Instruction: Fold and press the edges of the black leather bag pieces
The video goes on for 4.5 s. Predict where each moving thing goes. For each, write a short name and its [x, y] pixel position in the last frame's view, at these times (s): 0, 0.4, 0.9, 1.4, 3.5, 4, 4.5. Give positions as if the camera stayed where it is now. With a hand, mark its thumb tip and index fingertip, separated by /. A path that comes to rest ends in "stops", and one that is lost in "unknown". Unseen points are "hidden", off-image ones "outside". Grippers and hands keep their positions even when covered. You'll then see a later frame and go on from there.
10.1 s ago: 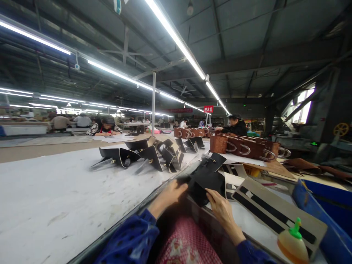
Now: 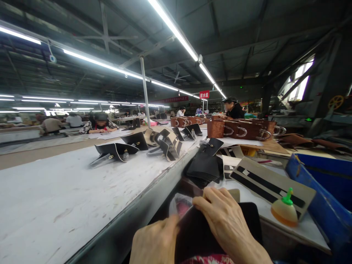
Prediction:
black leather panel: [201, 235] [191, 227] [208, 222] [211, 228] [226, 234] [224, 236] [212, 238]
beige-backed bag piece: [232, 195] [206, 194] [213, 188] hidden hidden hidden hidden
left hand: [171, 222]/[179, 223] [171, 208]/[177, 203] [169, 223]/[182, 216] unknown
right hand: [200, 204]/[196, 209] [204, 213]/[198, 207] [225, 198]/[227, 206] [229, 197]/[238, 212] [230, 211]/[236, 224] [229, 214]/[232, 201] [228, 199]/[213, 200]

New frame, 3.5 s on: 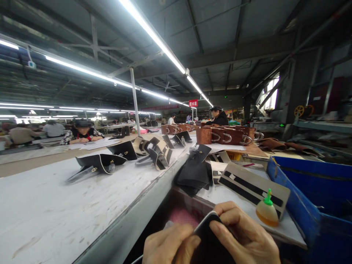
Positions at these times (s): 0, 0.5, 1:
black leather panel: [209, 242] [206, 244] [197, 248]
right hand: [212, 218]/[218, 230] [210, 221]/[214, 208] [211, 205]/[198, 209]

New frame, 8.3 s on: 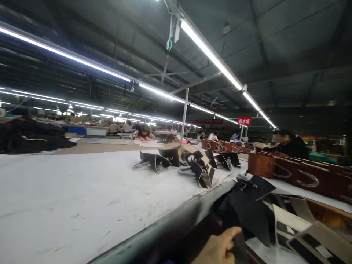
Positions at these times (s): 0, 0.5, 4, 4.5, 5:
black leather panel: [229, 226] [211, 239] hidden hidden [147, 210]
curved beige bag piece with black strips: hidden hidden [182, 154] [179, 155] [174, 155]

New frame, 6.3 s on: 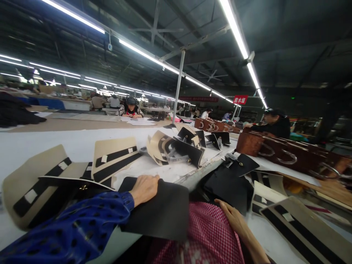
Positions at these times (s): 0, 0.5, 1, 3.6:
right hand: [218, 199]/[215, 199] [247, 211]/[234, 205] [227, 206]/[220, 200] unknown

